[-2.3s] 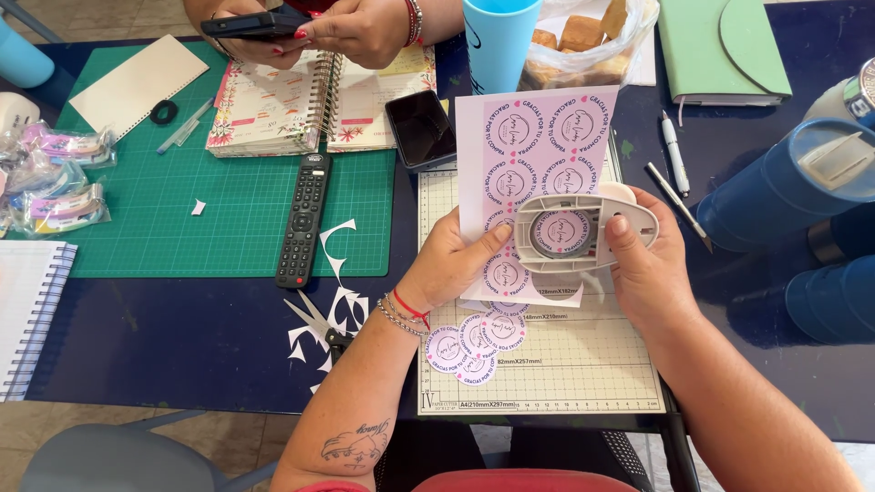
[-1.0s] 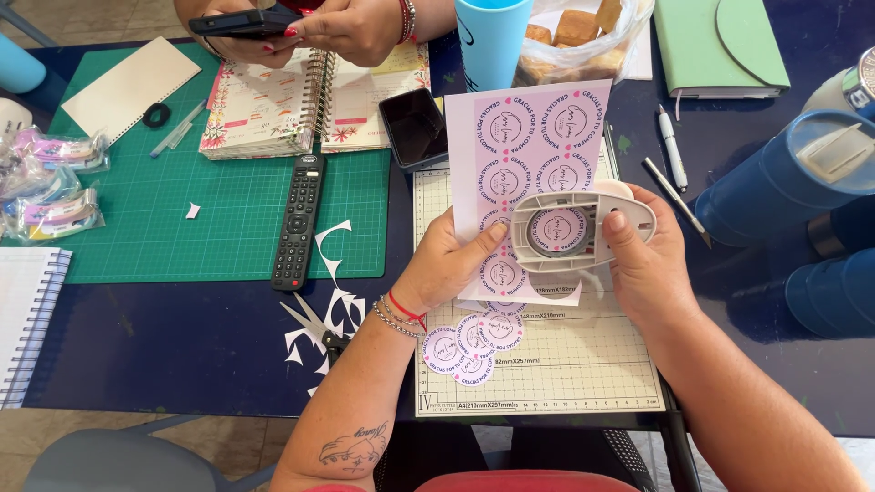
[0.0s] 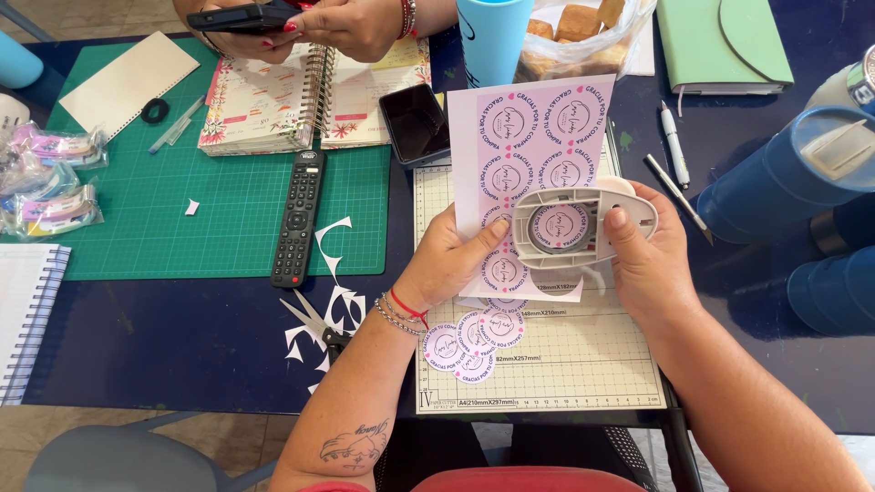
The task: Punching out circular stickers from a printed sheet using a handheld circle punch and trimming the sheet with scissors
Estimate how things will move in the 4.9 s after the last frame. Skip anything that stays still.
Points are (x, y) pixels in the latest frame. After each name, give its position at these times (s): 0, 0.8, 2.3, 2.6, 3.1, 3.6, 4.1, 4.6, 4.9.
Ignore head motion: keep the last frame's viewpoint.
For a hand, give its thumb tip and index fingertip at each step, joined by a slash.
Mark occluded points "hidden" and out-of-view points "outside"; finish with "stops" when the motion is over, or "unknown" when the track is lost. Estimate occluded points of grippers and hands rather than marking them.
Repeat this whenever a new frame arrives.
lilac printed sticker sheet: (524, 186) (524, 186) (495, 173) (529, 150) (589, 126) (595, 134) (457, 274) (440, 309) (493, 247)
pink and white circle punch: (584, 225) (582, 226) (648, 231) (667, 223) (731, 212) (651, 240) (568, 269) (578, 291) (588, 247)
left hand: (505, 223)/(514, 204) (505, 224)/(515, 206) (624, 278)/(741, 166) (653, 264)/(666, 197) (724, 174)/(698, 192) (756, 179)/(857, 163) (423, 294)/(262, 277) (457, 294)/(443, 285) (469, 278)/(455, 240)
right hand: (612, 209)/(627, 185) (611, 208)/(626, 187) (605, 225)/(647, 210) (644, 220)/(687, 207) (691, 202)/(751, 198) (690, 218)/(746, 198) (592, 315)/(651, 247) (620, 350)/(670, 260) (643, 255)/(644, 197)

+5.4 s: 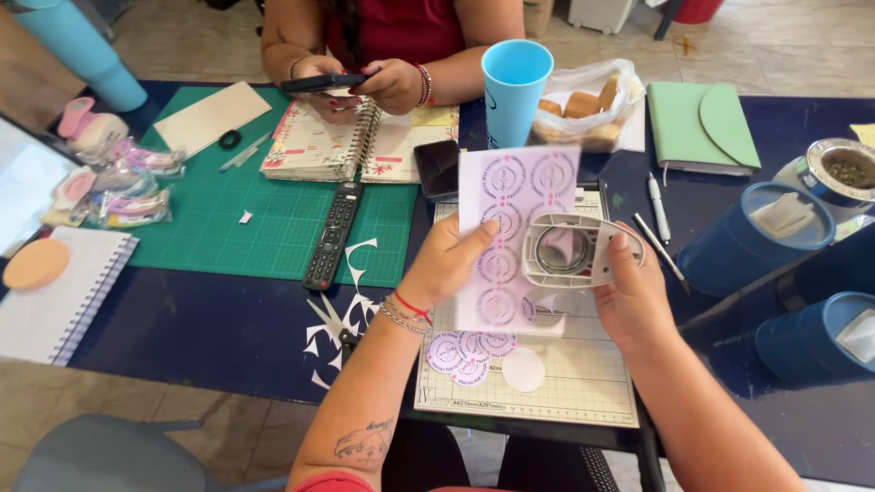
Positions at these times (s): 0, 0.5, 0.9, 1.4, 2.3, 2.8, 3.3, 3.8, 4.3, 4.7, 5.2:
lilac printed sticker sheet: (509, 239) (506, 263) stops
left hand: (499, 217)/(508, 221) (494, 243)/(504, 249) (498, 242)/(503, 241) stops
right hand: (618, 233)/(618, 224) (602, 232)/(587, 228) (597, 235)/(582, 225) (593, 235)/(590, 223) (591, 235)/(590, 224) stops

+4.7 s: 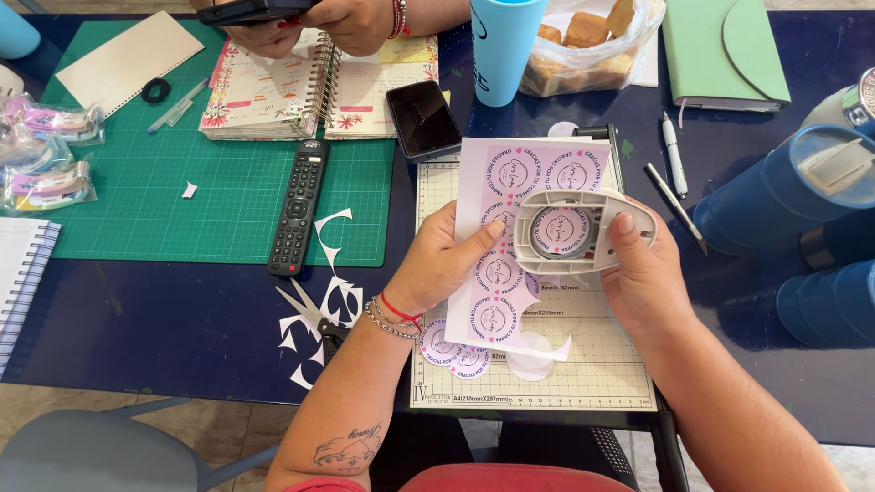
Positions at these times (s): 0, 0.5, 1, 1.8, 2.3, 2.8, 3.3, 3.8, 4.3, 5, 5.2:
lilac printed sticker sheet: (509, 246) (508, 246) (508, 245) (508, 245) (511, 242) (515, 242) (498, 245) (518, 274) (531, 314) (535, 226) (461, 282)
pink and white circle punch: (582, 232) (583, 231) (583, 231) (584, 232) (584, 233) (578, 240) (576, 240) (610, 251) (622, 264) (637, 222) (569, 289)
left hand: (500, 222)/(504, 216) (503, 222)/(507, 216) (499, 222)/(505, 217) (501, 222)/(504, 218) (501, 224)/(505, 217) (535, 253)/(515, 201) (515, 238)/(404, 129) (632, 260)/(635, 204) (620, 281)/(644, 200) (618, 253)/(565, 142) (441, 279)/(352, 228)
right hand: (605, 202)/(602, 185) (607, 204)/(602, 188) (607, 205)/(604, 190) (610, 207)/(608, 191) (623, 214)/(620, 197) (616, 220)/(619, 201) (609, 228)/(625, 201) (645, 237)/(652, 204) (657, 245)/(670, 220) (658, 274)/(708, 226) (559, 328)/(644, 289)

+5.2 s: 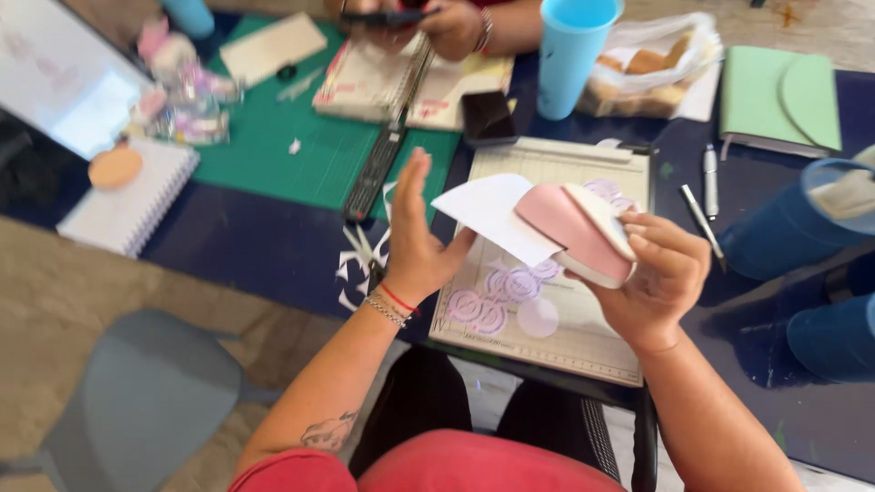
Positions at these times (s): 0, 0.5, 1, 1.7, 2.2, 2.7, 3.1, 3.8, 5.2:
lilac printed sticker sheet: (495, 216) (547, 182) (588, 163) (538, 224) (547, 238) (536, 224) (536, 232) (533, 231) (506, 236)
pink and white circle punch: (577, 234) (627, 194) (652, 190) (611, 229) (613, 226) (602, 225) (602, 227) (602, 225) (604, 220)
left hand: (480, 220)/(424, 159) (539, 187)/(530, 146) (580, 166)/(599, 130) (522, 193)/(530, 202) (524, 211)/(536, 223) (521, 190)/(539, 197) (515, 209)/(526, 224) (508, 201)/(526, 214) (507, 197)/(515, 211)
right hand: (564, 264)/(635, 240) (647, 233)/(686, 192) (708, 188)/(672, 170) (658, 217)/(670, 214) (640, 204)/(658, 197) (632, 204)/(650, 200) (633, 208)/(644, 207) (617, 214)/(648, 196) (628, 205)/(634, 187)

